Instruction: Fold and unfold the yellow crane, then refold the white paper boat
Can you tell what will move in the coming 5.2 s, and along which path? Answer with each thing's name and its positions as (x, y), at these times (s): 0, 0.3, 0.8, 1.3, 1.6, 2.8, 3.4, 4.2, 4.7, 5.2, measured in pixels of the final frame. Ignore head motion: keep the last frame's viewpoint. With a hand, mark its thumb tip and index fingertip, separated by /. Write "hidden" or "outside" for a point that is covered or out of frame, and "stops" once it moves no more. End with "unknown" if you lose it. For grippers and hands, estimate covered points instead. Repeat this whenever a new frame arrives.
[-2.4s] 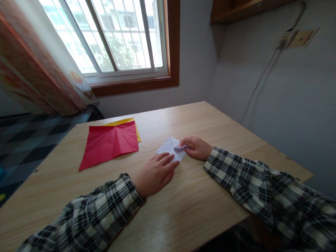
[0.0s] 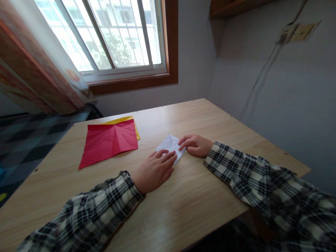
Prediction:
right hand: (188, 147)/(179, 151) (184, 149)/(175, 147) (183, 151)/(174, 147) (191, 144)/(187, 148) (190, 144)/(187, 148) (194, 146)/(190, 152) (189, 149)/(182, 153) (188, 145)/(186, 148) (184, 156)/(187, 152) (184, 158)/(187, 155)

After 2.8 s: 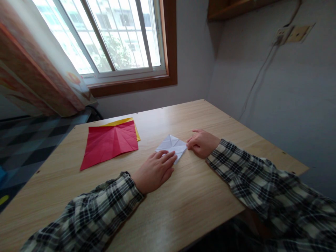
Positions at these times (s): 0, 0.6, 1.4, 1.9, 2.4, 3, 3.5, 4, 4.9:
white folded paper: (172, 147) (172, 147) (172, 148) (172, 148) (171, 148) (171, 148) (172, 146) (174, 143) (173, 140)
left hand: (173, 169)/(179, 157) (174, 169)/(179, 158) (173, 168)/(177, 160) (174, 168)/(178, 160) (175, 166)/(175, 159) (173, 165)/(173, 156) (168, 159)/(171, 155) (162, 148)/(163, 146) (168, 152)/(166, 155)
right hand: (193, 146)/(190, 152) (189, 149)/(182, 154) (187, 145)/(186, 148) (184, 156)/(187, 153) (183, 158)/(187, 155) (182, 152)/(185, 152) (181, 152)/(181, 146) (181, 143)/(184, 120) (181, 142)/(178, 141)

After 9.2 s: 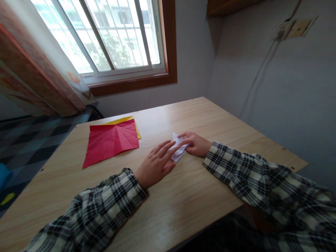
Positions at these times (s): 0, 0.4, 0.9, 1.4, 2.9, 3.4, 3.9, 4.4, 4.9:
left hand: (175, 164)/(179, 147) (174, 162)/(178, 153) (174, 162)/(178, 156) stops
right hand: (187, 147)/(177, 148) (187, 148)/(177, 149) (187, 148)/(177, 149) (186, 149)/(178, 151) (184, 147)/(177, 148) (185, 146)/(179, 148) (187, 145)/(180, 148) (188, 144)/(183, 148) (188, 142)/(185, 146)

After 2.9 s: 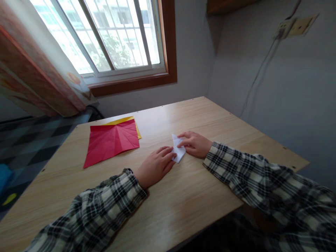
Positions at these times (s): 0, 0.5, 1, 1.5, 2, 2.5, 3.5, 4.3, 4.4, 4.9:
right hand: (185, 147)/(177, 148) (185, 146)/(179, 148) (188, 145)/(180, 148) (188, 144)/(183, 148) (188, 142)/(186, 146) (187, 139)/(184, 140) (186, 142)/(183, 140) (184, 146)/(178, 148) (184, 147)/(178, 148) (182, 153)/(177, 151)

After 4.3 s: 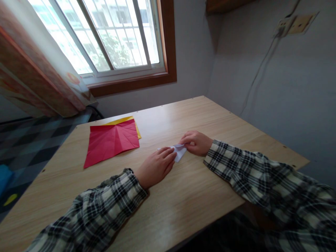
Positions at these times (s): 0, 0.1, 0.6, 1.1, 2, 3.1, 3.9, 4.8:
left hand: (175, 163)/(179, 156) (175, 163)/(179, 156) (174, 161)/(176, 155) (174, 163)/(181, 154) (175, 163)/(182, 156) (175, 164)/(178, 160) (175, 165)/(175, 164) (176, 166)/(177, 163)
right hand: (184, 146)/(179, 147) (184, 146)/(178, 148) (182, 152)/(177, 150) (182, 155)/(177, 150) (182, 152)/(177, 149) (182, 151)/(175, 150) (182, 150)/(176, 150) (184, 145)/(185, 149)

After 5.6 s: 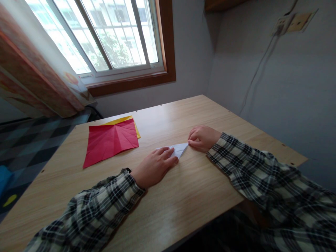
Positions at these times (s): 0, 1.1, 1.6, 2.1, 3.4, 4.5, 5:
white folded paper: (178, 150) (177, 150) (177, 150) (177, 149) (164, 139) stops
left hand: (174, 165)/(178, 161) (173, 164)/(178, 155) (172, 164)/(179, 156) (171, 163)/(178, 154) (165, 141)/(167, 138) (172, 146)/(170, 138) (172, 147)/(170, 139)
right hand: (188, 142)/(191, 147) (182, 146)/(181, 145) (180, 150)/(183, 145) (180, 149)/(185, 146) (175, 147)/(172, 144) (171, 151)/(175, 147) (172, 149)/(176, 147)

